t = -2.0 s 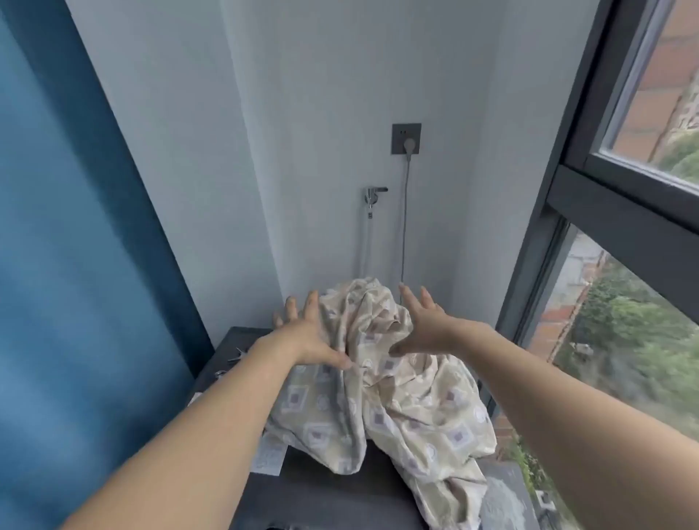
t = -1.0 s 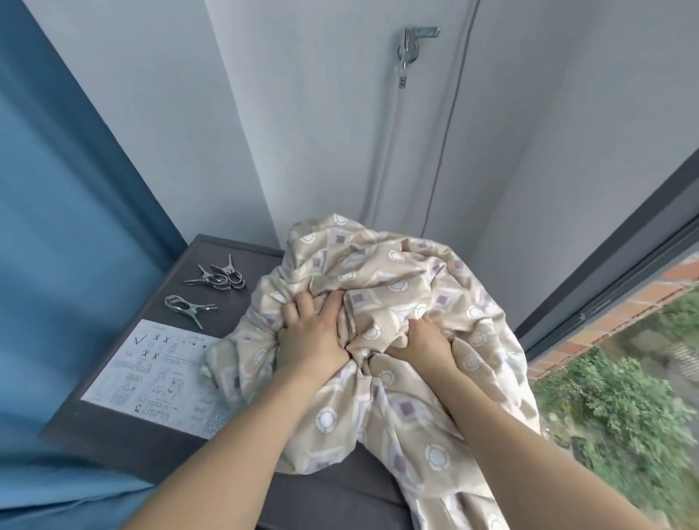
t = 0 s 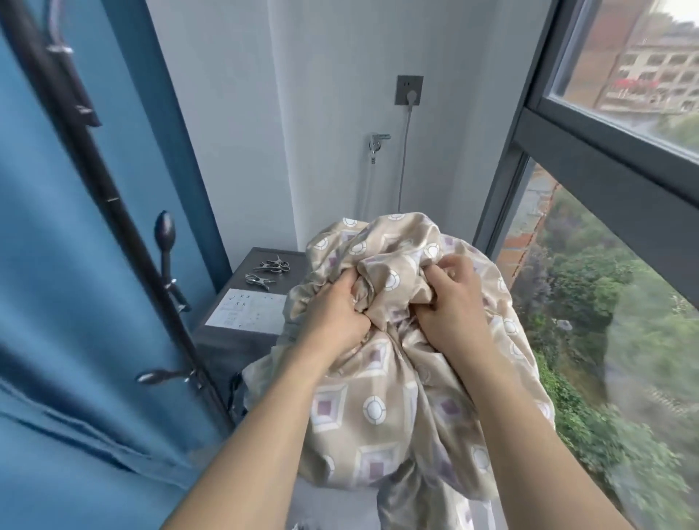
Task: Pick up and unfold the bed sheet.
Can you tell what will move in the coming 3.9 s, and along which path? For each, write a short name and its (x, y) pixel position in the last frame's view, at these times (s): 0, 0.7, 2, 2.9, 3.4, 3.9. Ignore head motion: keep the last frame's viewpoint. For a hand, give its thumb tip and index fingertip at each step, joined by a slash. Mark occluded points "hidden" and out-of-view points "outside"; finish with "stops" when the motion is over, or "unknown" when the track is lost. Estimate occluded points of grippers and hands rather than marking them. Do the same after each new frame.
beige patterned bed sheet: (393, 361) outside hidden hidden hidden hidden
left hand: (373, 310)/(367, 271) (258, 522)/(281, 434) unknown
right hand: (421, 301)/(415, 277) (412, 426)/(399, 425) unknown

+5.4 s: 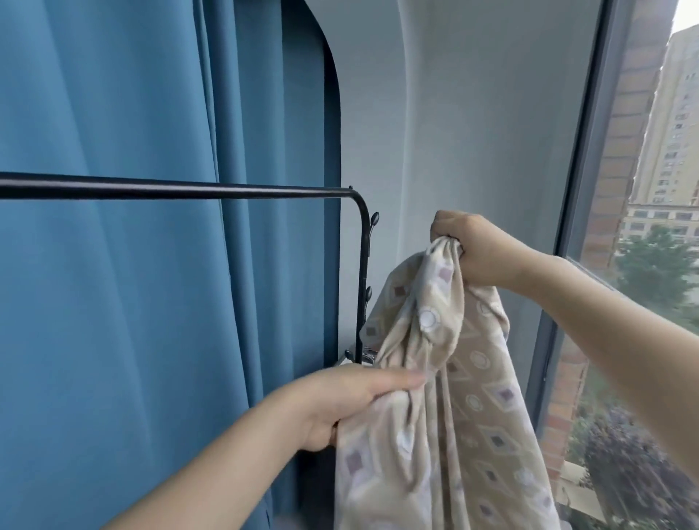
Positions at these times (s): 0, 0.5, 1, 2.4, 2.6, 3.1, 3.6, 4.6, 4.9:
beige patterned bed sheet: (437, 404) (404, 410) (428, 420) (456, 403) (458, 404) (402, 397) (405, 401) (364, 426) (425, 392)
left hand: (437, 388)/(424, 405) (311, 306)/(312, 320) (396, 420)/(385, 395) (428, 382)/(422, 375) (385, 350)/(384, 368) (358, 302)/(385, 313) (323, 315)/(327, 321) (300, 296)/(311, 298) (452, 442)/(438, 455)
right hand: (442, 254)/(441, 256) (455, 318)/(456, 314) (433, 304)/(421, 302) (471, 267)/(457, 260) (488, 264)/(486, 255) (476, 264)/(492, 273) (465, 328)/(450, 328) (404, 360)/(402, 363) (455, 249)/(452, 241)

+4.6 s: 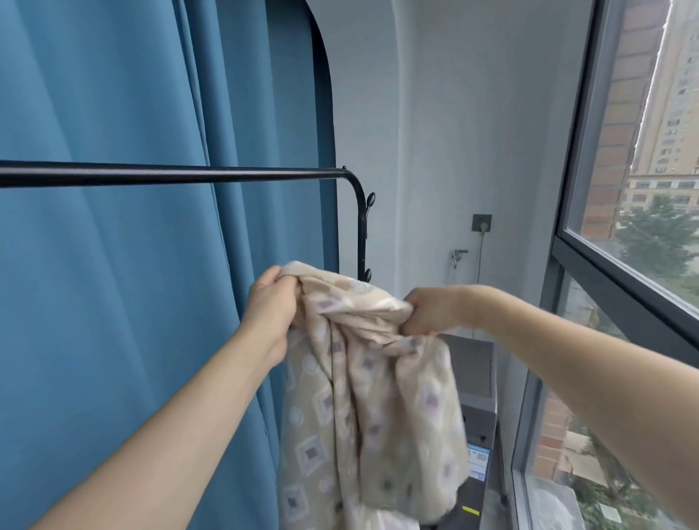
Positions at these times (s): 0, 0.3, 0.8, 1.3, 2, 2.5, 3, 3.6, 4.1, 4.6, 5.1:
beige patterned bed sheet: (366, 404) (425, 368) (432, 370) (438, 361) (396, 402) (403, 380) (397, 359) (386, 378) (387, 380) (356, 423) (340, 402)
left hand: (296, 280)/(307, 281) (452, 415)/(439, 428) (392, 332)/(376, 324) (384, 341)/(392, 352) (354, 243)/(359, 258) (406, 313)/(406, 313) (317, 203)/(319, 213) (323, 306)/(317, 318) (317, 344)/(300, 337) (319, 264)/(323, 272) (320, 241)/(321, 249)
right hand: (404, 338)/(402, 342) (451, 224)/(449, 216) (447, 230)/(474, 214) (454, 233)/(485, 218) (453, 301)/(427, 281) (397, 246)/(420, 236) (445, 239)/(447, 213) (452, 230)/(447, 235) (447, 208)/(444, 212) (381, 295)/(368, 305) (356, 311)/(361, 309)

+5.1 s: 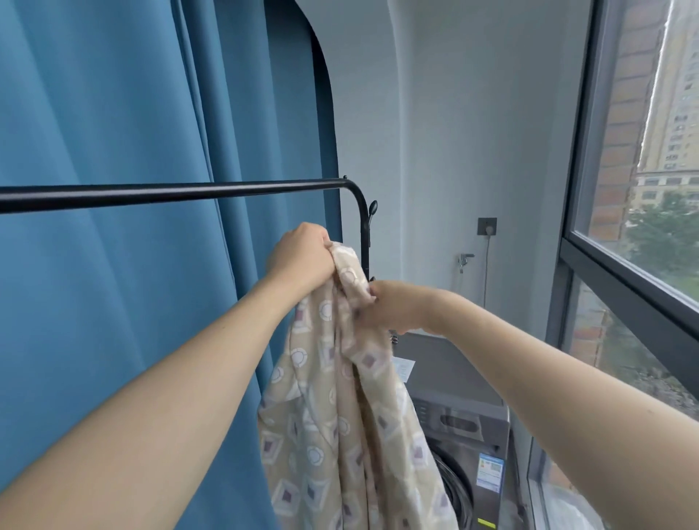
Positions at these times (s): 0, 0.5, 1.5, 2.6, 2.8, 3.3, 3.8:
beige patterned bed sheet: (344, 415) (401, 397) (381, 434) (406, 377) (376, 373) (357, 368) (369, 362)
left hand: (321, 251)/(322, 260) (333, 379)/(330, 371) (335, 303)/(319, 311) (330, 403)/(313, 410) (298, 258)/(289, 274) (275, 251)/(284, 261) (351, 255)/(349, 261)
right hand: (358, 321)/(364, 319) (432, 238)/(426, 244) (376, 354)/(357, 299) (437, 187)/(457, 191) (469, 199)/(463, 190) (411, 214)/(395, 229) (400, 216)/(391, 221)

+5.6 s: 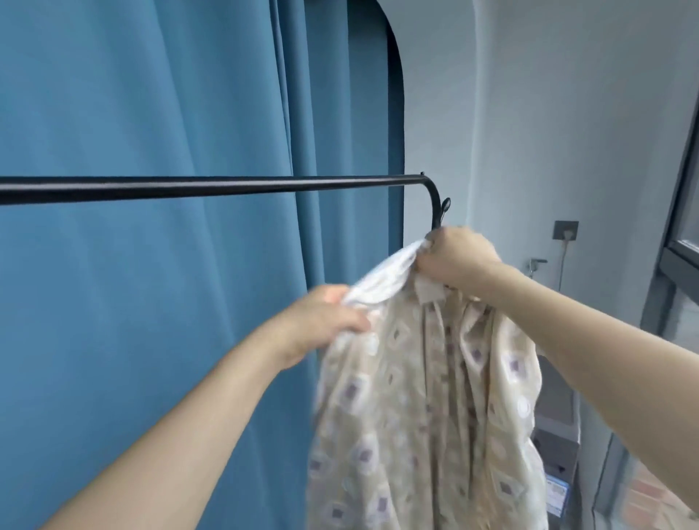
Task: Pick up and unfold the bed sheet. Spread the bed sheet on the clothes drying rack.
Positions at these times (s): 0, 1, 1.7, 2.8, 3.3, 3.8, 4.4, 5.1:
beige patterned bed sheet: (426, 399) (346, 403) (267, 334) (421, 294) (335, 236) (333, 158) (285, 200) (310, 252)
left hand: (370, 332)/(373, 320) (287, 263)/(251, 281) outside (298, 235)/(280, 223) outside outside (238, 99)/(243, 98) (253, 197)/(254, 209)
right hand: (425, 249)/(429, 263) (424, 258)/(425, 259) (351, 175)/(365, 194) (447, 104)/(452, 117) (441, 127)/(444, 110) (399, 30)/(398, 27) (336, 138)/(324, 123) (327, 197)/(326, 206)

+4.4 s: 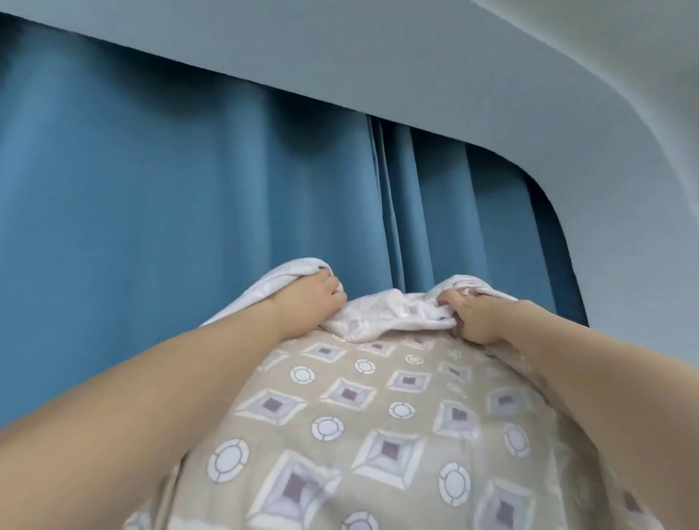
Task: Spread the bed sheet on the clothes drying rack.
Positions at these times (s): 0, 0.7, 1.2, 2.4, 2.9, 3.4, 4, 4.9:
beige patterned bed sheet: (382, 421) outside outside outside outside outside outside outside
left hand: (326, 302)/(334, 298) (325, 432)/(327, 451) (349, 440)/(275, 514) outside outside outside outside unknown
right hand: (457, 326)/(440, 304) (434, 443)/(437, 451) (435, 453)/(445, 467) (294, 414)/(279, 410) (221, 432)/(274, 492) (265, 428)/(302, 473) outside outside/(3, 464)

